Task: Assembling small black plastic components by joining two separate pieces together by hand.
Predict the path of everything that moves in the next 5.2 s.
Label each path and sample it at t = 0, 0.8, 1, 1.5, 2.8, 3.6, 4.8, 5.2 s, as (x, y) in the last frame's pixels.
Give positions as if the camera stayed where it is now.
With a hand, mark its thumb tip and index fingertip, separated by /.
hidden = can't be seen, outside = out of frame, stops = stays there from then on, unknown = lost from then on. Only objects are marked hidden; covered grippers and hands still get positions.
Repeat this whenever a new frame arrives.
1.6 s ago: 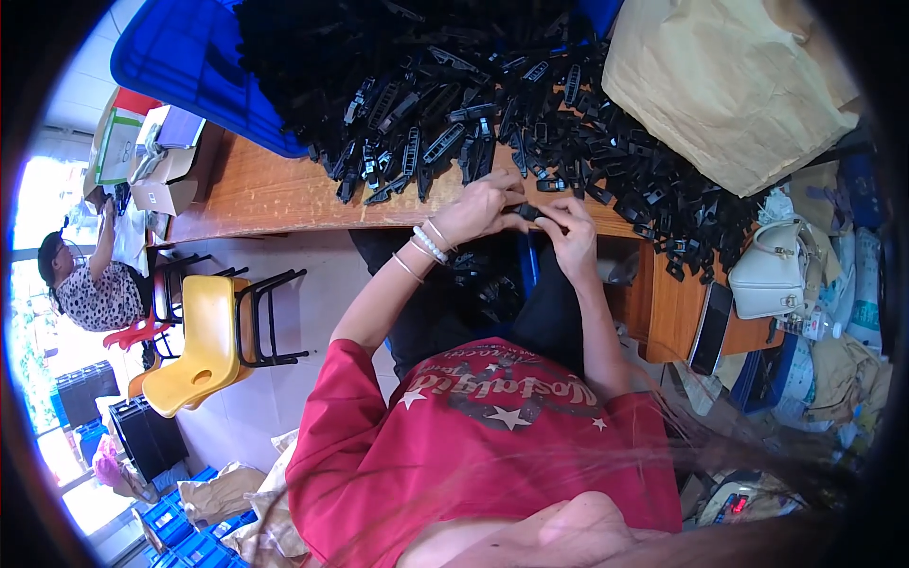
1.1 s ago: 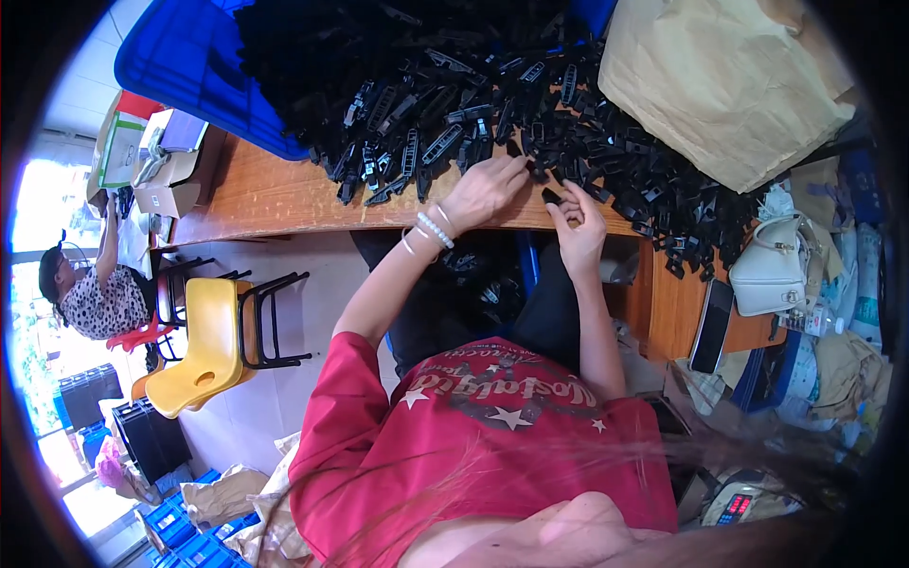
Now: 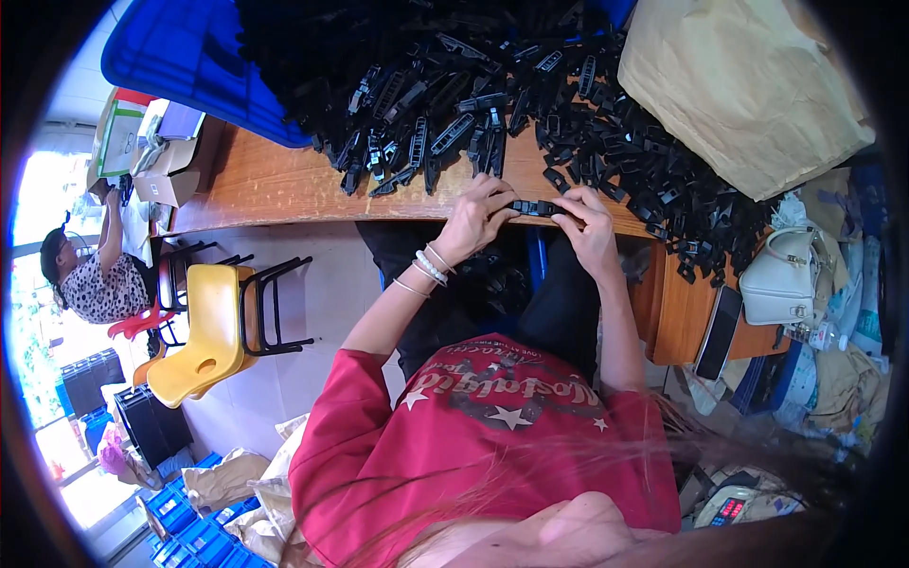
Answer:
long black plastic clip: (497, 156) (521, 177) (518, 191) (516, 206) hidden hidden hidden hidden
small black plastic cap: (555, 179) (551, 182) (567, 191) (543, 209) hidden hidden hidden hidden
long black plastic clip: (484, 149) (484, 149) (484, 149) (484, 149) (498, 170) hidden hidden hidden
long black plastic clip: hidden hidden hidden hidden (476, 140) (476, 140) (504, 193) (501, 196)
small black plastic cap: hidden hidden hidden hidden (551, 159) (551, 159) (530, 191) (514, 196)
left hand: (511, 214)/(513, 201) (506, 195)/(505, 183) (503, 201)/(498, 188) (505, 212)/(506, 198) (499, 195)/(496, 171) (506, 210)/(503, 186) (491, 202)/(493, 189) (502, 207)/(496, 188)
right hand: (555, 217)/(555, 201) (551, 187)/(556, 183) (560, 200)/(566, 183) (550, 217)/(550, 201) (536, 205)/(541, 187) (527, 211)/(523, 199) (537, 199)/(536, 182) (525, 206)/(521, 191)

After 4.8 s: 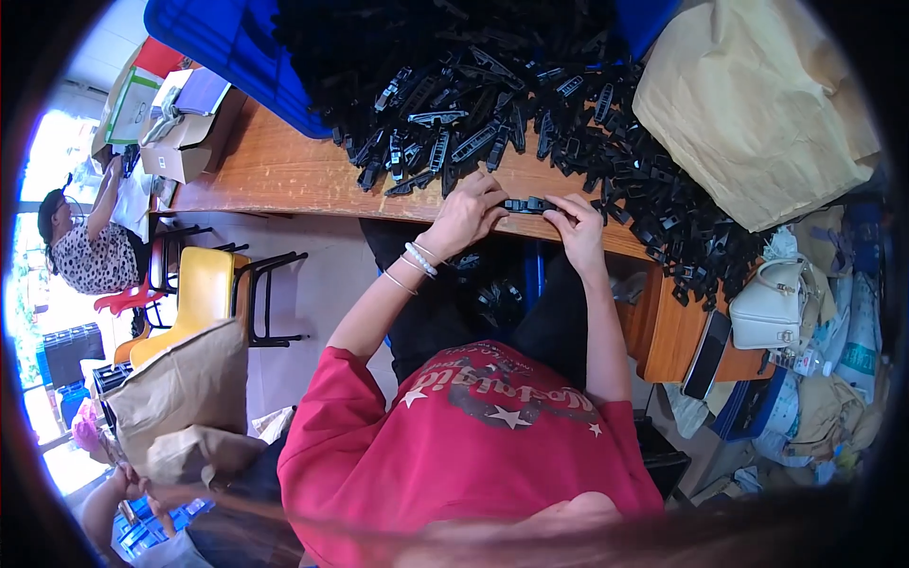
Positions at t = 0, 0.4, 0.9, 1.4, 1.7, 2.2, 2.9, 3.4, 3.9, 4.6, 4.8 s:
long black plastic clip: (496, 152) (496, 152) (510, 166) (516, 218) (518, 221) (518, 221) (513, 221) hidden hidden hidden hidden
small black plastic cap: hidden hidden (586, 207) (543, 218) (543, 223) (541, 226) (525, 223) hidden hidden hidden hidden
long black plastic clip: hidden hidden hidden hidden hidden hidden hidden (490, 145) (495, 169) (521, 208) (522, 211)
small black plastic cap: hidden hidden hidden hidden hidden hidden hidden hidden (573, 180) (586, 187) (549, 211)
left hand: (502, 213)/(505, 200) (513, 219)/(508, 200) (498, 182)/(492, 173) (499, 224)/(500, 210) (498, 224)/(502, 211) (499, 224)/(504, 212) (504, 228)/(509, 214) (485, 160)/(477, 146) (496, 186)/(492, 179) (508, 216)/(506, 200) (508, 216)/(506, 200)
right hand: (546, 215)/(546, 198) (534, 221)/(532, 205) (586, 213)/(593, 208) (545, 228)/(544, 207) (544, 235)/(542, 216) (545, 236)/(546, 220) (529, 231)/(530, 214) (580, 176)/(588, 165) (574, 187)/(580, 183) (586, 193)/(586, 180) (553, 216)/(551, 199)

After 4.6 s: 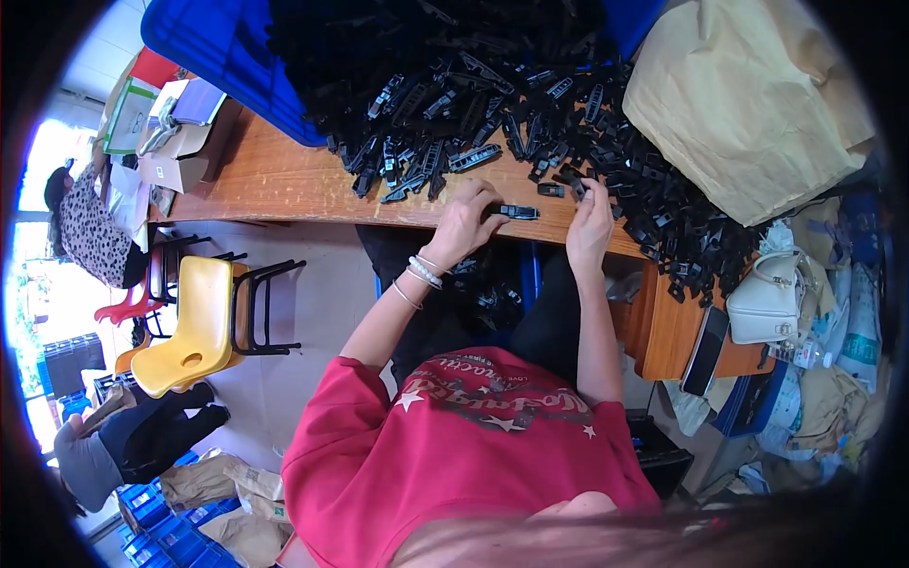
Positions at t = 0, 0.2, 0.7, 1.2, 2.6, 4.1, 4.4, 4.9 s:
small black plastic cap: (579, 189) (543, 214) (537, 217) hidden hidden hidden hidden hidden
long black plastic clip: (474, 158) (474, 158) (474, 158) (483, 153) (495, 237) hidden hidden hidden
long black plastic clip: hidden hidden hidden hidden hidden (521, 156) (526, 194) (520, 191)
small black plastic cap: hidden hidden hidden hidden hidden (541, 168) (569, 180) (542, 198)
left hand: (503, 219)/(500, 204) (502, 220)/(501, 204) (502, 223)/(503, 208) (491, 176)/(486, 154) (505, 209)/(496, 183) (516, 174)/(519, 165) (526, 192)/(529, 189) (504, 190)/(506, 176)
right hand: (580, 194)/(580, 182) (547, 219)/(545, 202) (541, 224)/(540, 211) (552, 198)/(555, 178) (541, 222)/(543, 208) (549, 181)/(547, 171) (572, 189)/(568, 176) (541, 205)/(545, 190)

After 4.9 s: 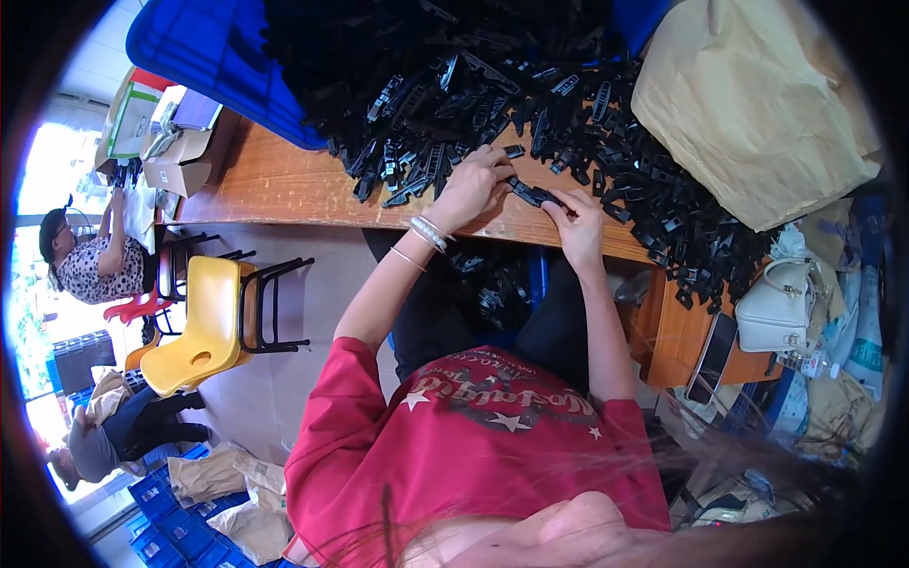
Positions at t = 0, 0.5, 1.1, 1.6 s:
long black plastic clip: (510, 152) (510, 152) (513, 160) (517, 207)
small black plastic cap: hidden hidden (572, 157) (542, 205)
left hand: (508, 191)/(510, 177) (512, 195)/(515, 181) (499, 174)/(498, 163) (504, 212)/(502, 198)
right hand: (546, 206)/(550, 190) (544, 210)/(548, 197) (567, 166)/(566, 154) (543, 218)/(541, 197)

